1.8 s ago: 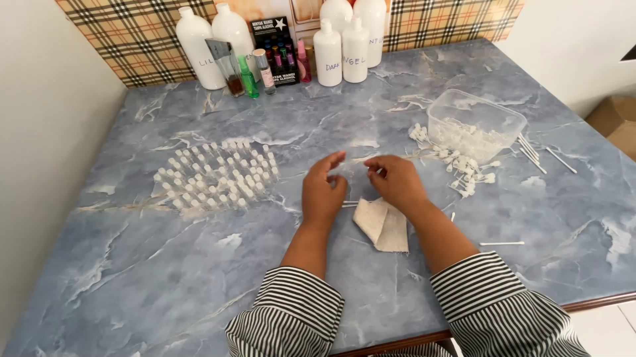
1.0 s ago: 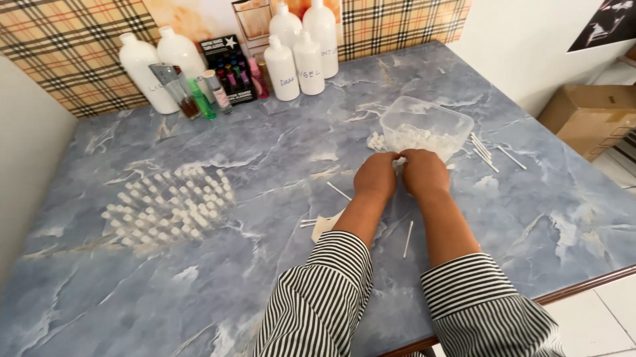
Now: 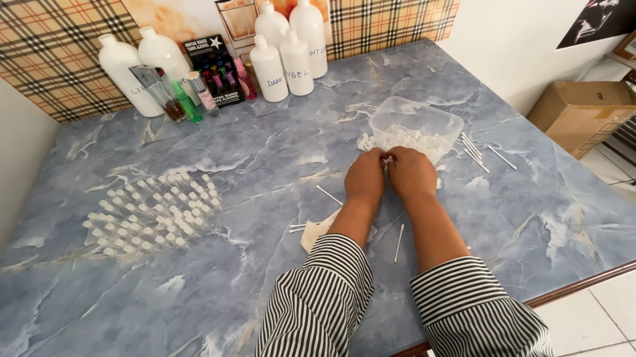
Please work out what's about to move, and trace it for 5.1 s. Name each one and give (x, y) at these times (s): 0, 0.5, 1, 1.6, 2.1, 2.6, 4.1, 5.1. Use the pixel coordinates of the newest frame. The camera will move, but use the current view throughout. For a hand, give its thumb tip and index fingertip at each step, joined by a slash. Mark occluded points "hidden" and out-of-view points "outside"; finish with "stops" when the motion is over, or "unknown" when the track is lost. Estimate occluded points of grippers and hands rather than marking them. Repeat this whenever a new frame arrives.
small clear vial with white cap: (387, 160) (359, 157) (304, 197) (289, 204) (285, 208) (287, 207) (269, 192) (278, 193)
white cotton swab: (329, 195) hidden hidden hidden hidden (324, 192) (295, 190) (295, 195)
left hand: (380, 164)/(385, 158) (359, 159)/(361, 146) (305, 199)/(306, 189) (287, 203)/(291, 195) (294, 209)/(294, 193) (295, 208)/(295, 194) (273, 195)/(271, 188) (283, 196)/(281, 188)
right hand: (394, 163)/(389, 157) (363, 163)/(363, 155) (314, 199)/(312, 193) (317, 189)/(314, 185) (326, 192)/(323, 190) (338, 195)/(337, 191) (309, 188)/(306, 186) (310, 194)/(307, 192)

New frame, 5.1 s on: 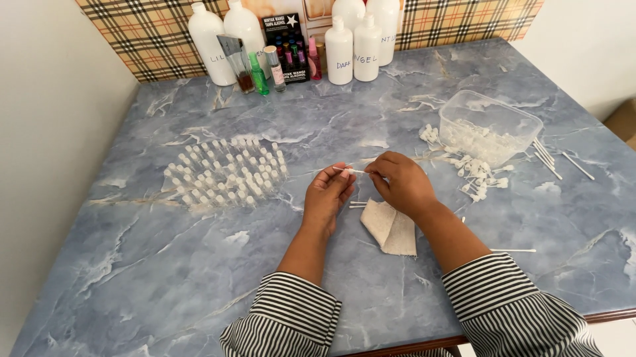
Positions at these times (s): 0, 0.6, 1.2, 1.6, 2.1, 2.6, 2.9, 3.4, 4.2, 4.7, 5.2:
small clear vial with white cap: (341, 170) (342, 170) (340, 169) (345, 172) (351, 178) (368, 193) (369, 193) (366, 188) (360, 171) (362, 177) (360, 177)
white cotton swab: (362, 172) (362, 174) (385, 165) (388, 179) (379, 175) (379, 175) (379, 175) (379, 175) hidden hidden hidden
left hand: (346, 173)/(344, 165) (347, 173)/(344, 166) (343, 171)/(341, 164) (349, 176)/(349, 165) (357, 179)/(356, 169) (371, 197)/(372, 189) (369, 192)/(369, 183) (368, 190)/(371, 177) (360, 178)/(354, 161) (362, 190)/(362, 172) (363, 191)/(360, 171)
right hand: (373, 174)/(370, 172) (374, 175)/(371, 173) (400, 168)/(397, 165) (386, 183)/(385, 176) (383, 207)/(384, 202) (382, 197)/(377, 193) (383, 201)/(380, 198) (386, 197)/(382, 192) (370, 174)/(364, 161) (369, 173)/(363, 162) (364, 180)/(360, 171)

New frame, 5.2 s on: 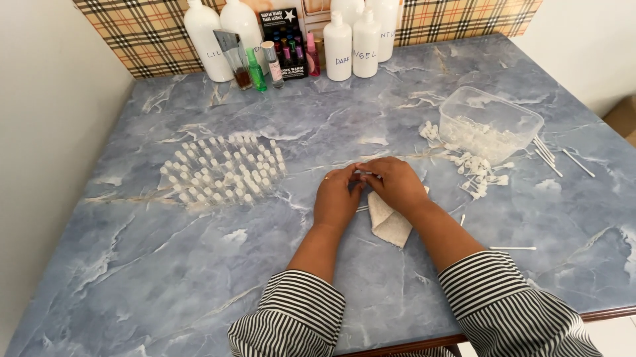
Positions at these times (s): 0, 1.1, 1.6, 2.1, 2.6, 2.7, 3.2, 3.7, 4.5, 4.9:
left hand: (363, 187)/(360, 167) (360, 177)/(354, 154) (362, 173)/(363, 160) (358, 170)/(356, 157) (356, 172)/(357, 159) (358, 174)/(358, 158) (359, 176)/(361, 156) (359, 172)/(357, 156) (362, 173)/(354, 156) (364, 175)/(359, 161)
right hand: (364, 175)/(360, 166) (366, 169)/(365, 151) (373, 161)/(371, 148) (375, 156)/(367, 148) (374, 159)/(370, 149) (371, 160)/(370, 149) (370, 162)/(366, 143) (370, 167)/(365, 142) (371, 164)/(368, 147) (368, 168)/(366, 148)

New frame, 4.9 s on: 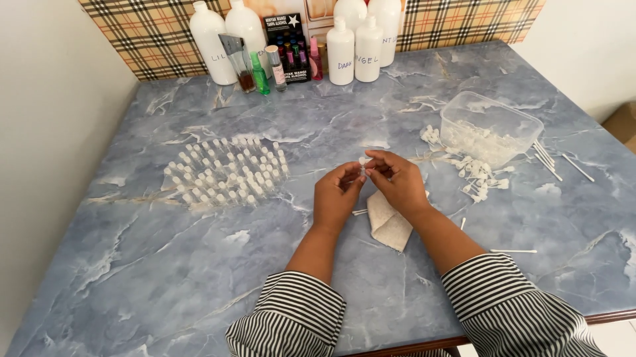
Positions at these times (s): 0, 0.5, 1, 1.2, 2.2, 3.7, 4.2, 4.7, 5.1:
small clear vial with white cap: (363, 169) (364, 169) (334, 161) (294, 170) (213, 215) hidden hidden hidden hidden
left hand: (365, 178)/(361, 164) (362, 179)/(361, 164) (332, 174)/(327, 158) (296, 185)/(288, 169) (211, 224)/(208, 217) (294, 201)/(295, 187) (369, 190)/(369, 179) stops
right hand: (369, 171)/(367, 152) (370, 173)/(368, 165) (340, 166)/(337, 160) (303, 176)/(298, 168) (227, 231)/(217, 213) (343, 170)/(338, 163) (378, 181)/(373, 176) (377, 186)/(373, 178) (376, 186)/(373, 178)

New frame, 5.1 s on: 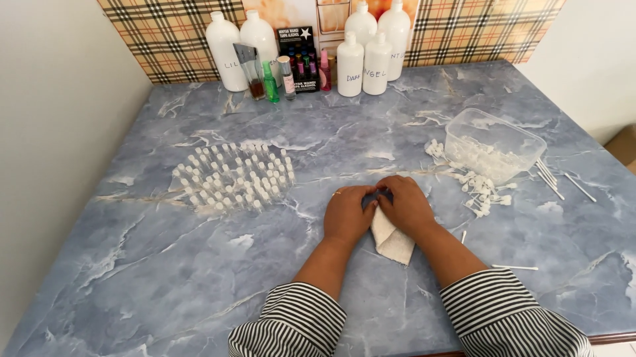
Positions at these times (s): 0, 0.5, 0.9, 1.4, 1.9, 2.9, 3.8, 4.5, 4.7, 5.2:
small clear vial: hidden hidden hidden hidden hidden (393, 169) (363, 186) (364, 185) (365, 184) (368, 179)
left hand: (374, 204)/(373, 190) (407, 159)/(408, 151) (479, 137)/(482, 134) (475, 141)/(473, 145) (479, 129)/(480, 131) (397, 167)/(390, 151) (374, 190)/(373, 174) (374, 194)/(376, 179) (375, 193)/(375, 179) (370, 185)/(371, 171)
right hand: (381, 196)/(378, 188) (411, 159)/(409, 148) (491, 139)/(493, 134) (475, 155)/(480, 158) (480, 149)/(482, 146) (400, 175)/(398, 165) (395, 186)/(393, 181) (396, 186)/(392, 182) (396, 187)/(393, 183) (398, 186)/(398, 182)

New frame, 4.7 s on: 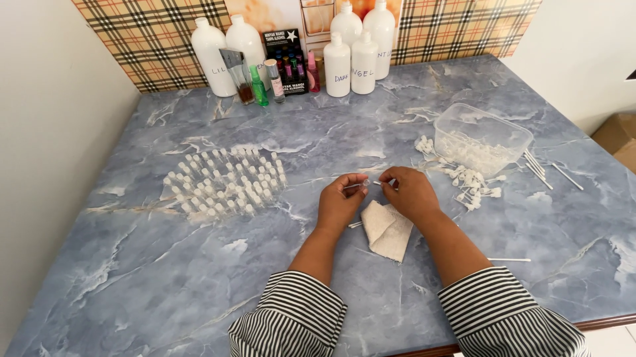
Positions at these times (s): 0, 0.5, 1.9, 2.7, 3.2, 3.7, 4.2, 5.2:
small clear vial: (355, 184) (357, 179) (361, 171) (365, 176) (364, 176) (366, 175) (368, 174) (364, 172)
left hand: (365, 193)/(365, 178) (360, 185)/(361, 171) (364, 185)/(357, 167) (364, 187)/(359, 166) (363, 183)/(354, 163) (362, 184)/(355, 164) (365, 183)/(363, 166) (358, 179)/(353, 161)
right hand: (386, 185)/(383, 182) (388, 184)/(388, 181) (378, 178)/(378, 166) (377, 182)/(375, 173) (378, 184)/(374, 175) (375, 180)/(374, 173) stops

